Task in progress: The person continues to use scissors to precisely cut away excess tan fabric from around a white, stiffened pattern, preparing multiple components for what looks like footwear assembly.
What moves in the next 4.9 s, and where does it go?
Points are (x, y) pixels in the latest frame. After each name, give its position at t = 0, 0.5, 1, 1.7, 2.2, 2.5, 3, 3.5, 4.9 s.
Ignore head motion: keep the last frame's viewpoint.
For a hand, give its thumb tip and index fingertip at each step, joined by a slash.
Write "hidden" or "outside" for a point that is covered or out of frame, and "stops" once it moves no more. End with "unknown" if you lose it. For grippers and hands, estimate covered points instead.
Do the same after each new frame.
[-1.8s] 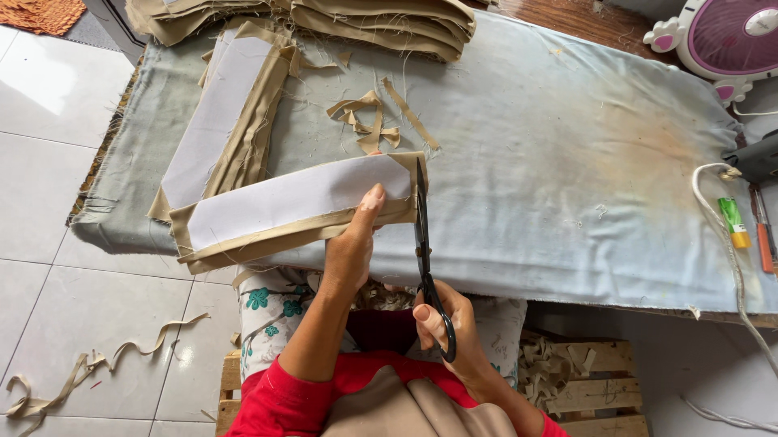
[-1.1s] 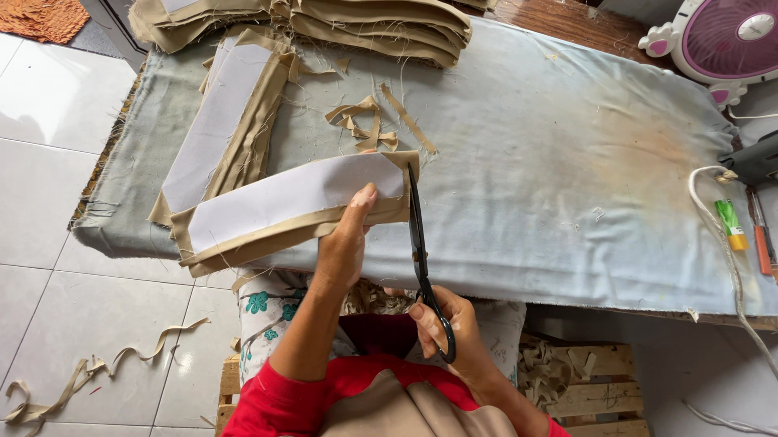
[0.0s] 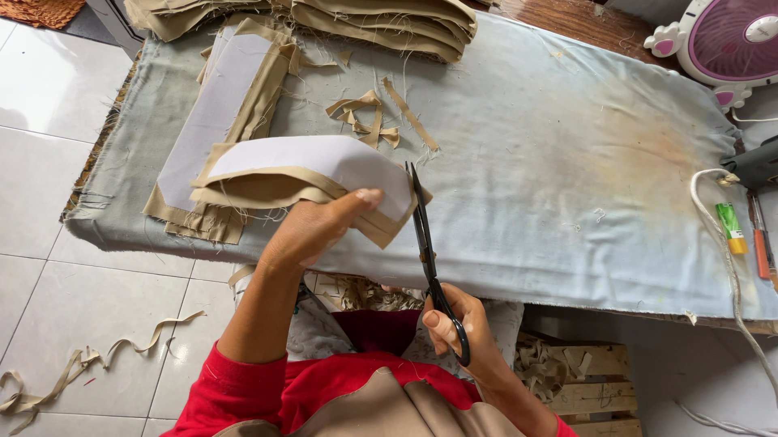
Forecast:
black tailor's scissors: (428, 260) (437, 259) (441, 275) (444, 272) (455, 191) (439, 188) (437, 228) (443, 127) (420, 210)
tan fabric piece with white stiffener: (310, 168) (302, 157) (289, 139) (289, 134) (331, 181) (347, 204) (323, 230) (349, 211) (349, 199)
left hand: (375, 200)/(380, 196) (349, 192)/(362, 181) (339, 175)/(341, 178) (341, 174)/(338, 176) (406, 221)/(411, 229) (379, 207)/(390, 186) (353, 199)/(344, 182) (385, 250)/(384, 248) (376, 147)/(377, 162)
right hand: (423, 321)/(431, 328) (449, 321)/(441, 321) (459, 337)/(471, 338) (457, 333)/(477, 336) (450, 244)/(446, 252) (425, 247)/(437, 263) (439, 287)/(428, 289) (417, 186)/(423, 202) (430, 270)/(421, 276)

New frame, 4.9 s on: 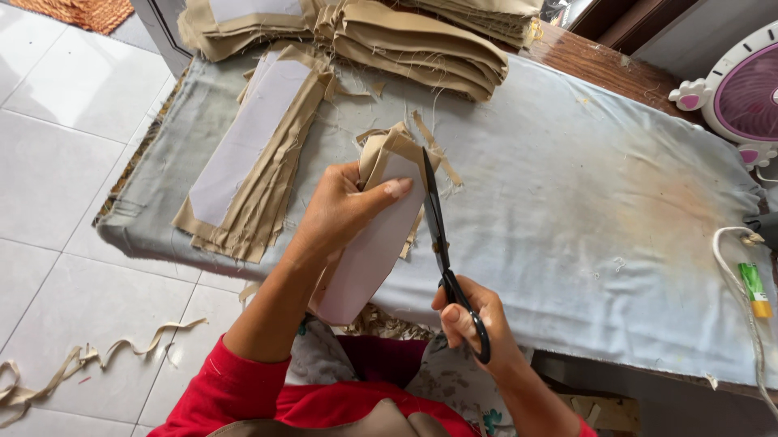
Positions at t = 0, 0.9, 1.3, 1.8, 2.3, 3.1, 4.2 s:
black tailor's scissors: (441, 250) (450, 159) (447, 167) (461, 162) (463, 167) (465, 177) (453, 177)
tan fabric piece with white stiffener: (374, 237) (383, 156) (380, 156) (367, 171) (362, 174) stops
left hand: (406, 190)/(405, 202) (417, 94)/(412, 113) (410, 96)/(409, 112) (410, 120)/(404, 135) (408, 127)/(405, 139) (408, 146)/(397, 146) (416, 135)/(387, 145)
right hand: (448, 314)/(435, 316) (460, 206)/(457, 223) (451, 214)/(461, 231) (477, 212)/(474, 215) (484, 218)/(479, 218) (478, 226)/(487, 229) (469, 224)/(483, 229)

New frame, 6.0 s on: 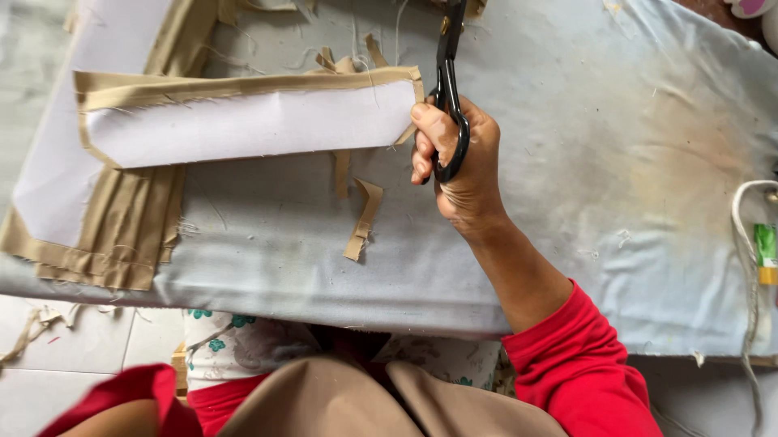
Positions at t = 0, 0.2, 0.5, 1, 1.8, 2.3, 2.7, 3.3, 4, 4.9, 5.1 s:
black tailor's scissors: (447, 49) (459, 36) (469, 10) (403, 119) (398, 120) (398, 122) (435, 32) outside (436, 70) (411, 129) (436, 111)
tan fabric piece with white stiffener: (249, 118) (260, 104) (247, 56) outside outside outside outside (355, 66) outside outside outside
left hand: (413, 127)/(386, 97) (405, 243)/(424, 215) (355, 57)/(368, 65) outside outside/(262, 10) outside (311, 4)/(330, 6) (262, 88)/outside outside outside outside
right hand: (418, 115)/(425, 125) (426, 112)/(431, 129) (434, 112)/(447, 155) (425, 198)/(426, 200) (413, 194)/(428, 205) (411, 194)/(427, 208) (414, 100)/(408, 123) (492, 66)/(516, 87) (450, 162)/(436, 155) (428, 206)/(430, 209) (457, 188)/(452, 184)

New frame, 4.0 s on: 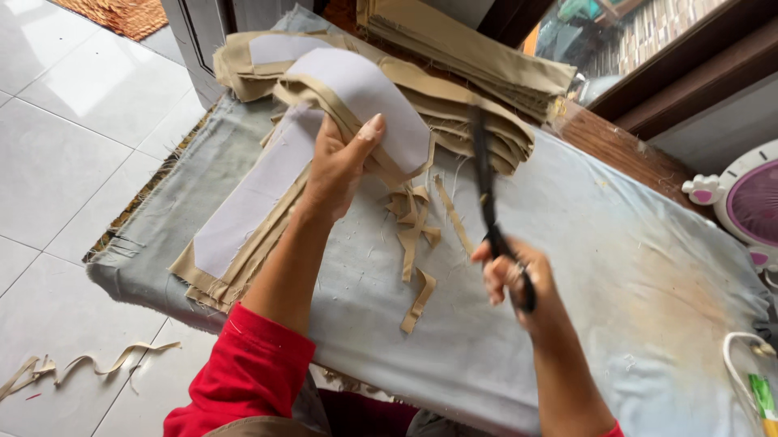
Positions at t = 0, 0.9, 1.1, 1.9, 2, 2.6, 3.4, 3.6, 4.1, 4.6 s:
black tailor's scissors: (487, 206) (462, 242) (479, 232) (565, 234) stops
tan fabric piece with white stiffener: (355, 103) (351, 90) (354, 96) (427, 152) (421, 174) (441, 217) (436, 226) (427, 238) (442, 256) (436, 269)
left hand: (383, 124)/(371, 108) (386, 136)/(388, 126) (393, 143)/(402, 142) (451, 188)/(449, 181) (409, 156)/(408, 148) (387, 162)/(387, 144) (389, 142)/(405, 154) (424, 173)/(419, 166) (450, 195)/(447, 188) (434, 180)/(433, 187)
right hand: (497, 267)/(483, 262) (473, 299)/(472, 304) (493, 291)/(489, 288) (482, 193)/(482, 182) (484, 207)/(481, 199) (478, 217)/(471, 216) (455, 224)/(454, 224) (464, 206)/(455, 199) (463, 183)/(464, 164) (457, 190)/(446, 181)

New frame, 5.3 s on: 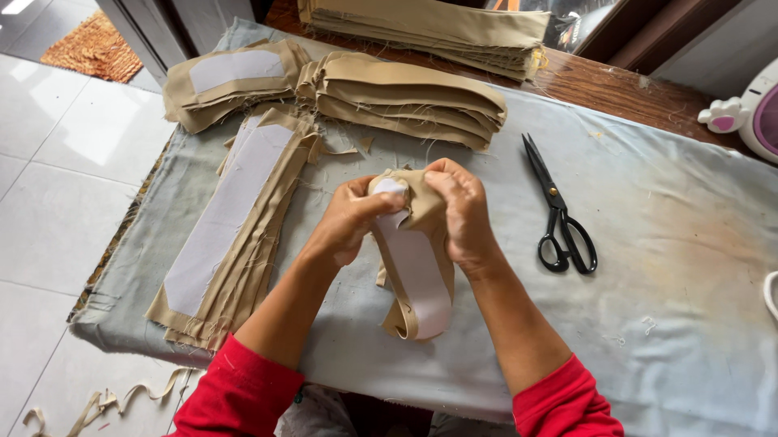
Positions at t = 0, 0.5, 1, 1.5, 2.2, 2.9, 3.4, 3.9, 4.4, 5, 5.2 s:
tan fabric piece with white stiffener: (412, 252) (416, 247) (423, 245) (418, 273) (410, 260) (415, 272) (364, 191) (335, 198) (297, 191) (304, 239) (354, 259)
left hand: (404, 204)/(400, 196) (379, 179)/(387, 178) (386, 199)/(376, 197) (389, 200)/(394, 179) (347, 197)/(386, 150) (397, 194)/(395, 185) (281, 131)/(287, 128) (388, 214)/(391, 191) (397, 198)/(419, 187) (373, 200)/(355, 165) (406, 200)/(370, 169)
right hand: (428, 182)/(422, 185) (434, 185)/(426, 192) (430, 193)/(424, 200) (389, 235)/(391, 228) (419, 192)/(421, 198) (405, 201)/(399, 205) (422, 221)/(427, 231) (437, 210)/(444, 198) (435, 213)/(429, 187) (401, 206)/(398, 206) (418, 194)/(402, 188)

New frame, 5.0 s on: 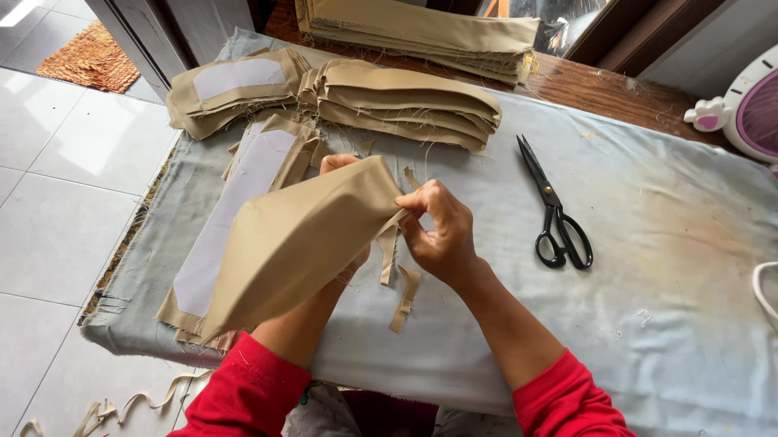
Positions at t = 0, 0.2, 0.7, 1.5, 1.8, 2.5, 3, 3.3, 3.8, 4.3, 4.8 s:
tan fabric piece with white stiffener: (310, 243) (359, 262) (392, 234) (413, 220) (418, 171) (420, 177) (411, 155) (421, 73) (389, 92) stops
left hand: (377, 204)/(358, 171) (409, 203)/(374, 174) (352, 177)/(331, 160) (354, 164)/(356, 169) (331, 156)/(328, 152) (312, 167)/(322, 156) (317, 158)/(304, 131) (306, 145)/(282, 120) (352, 170)/(343, 144) (371, 197)/(367, 167) (341, 186)/(343, 156)
right hand: (404, 209)/(402, 209) (420, 198)/(404, 192) (398, 216)/(407, 226) (444, 228)/(446, 235) (489, 187)/(496, 187) (507, 186)/(503, 176) (513, 181)/(507, 156) (511, 109)/(519, 71) (426, 58)/(430, 31) (350, 138)/(344, 94) (413, 200)/(417, 168)

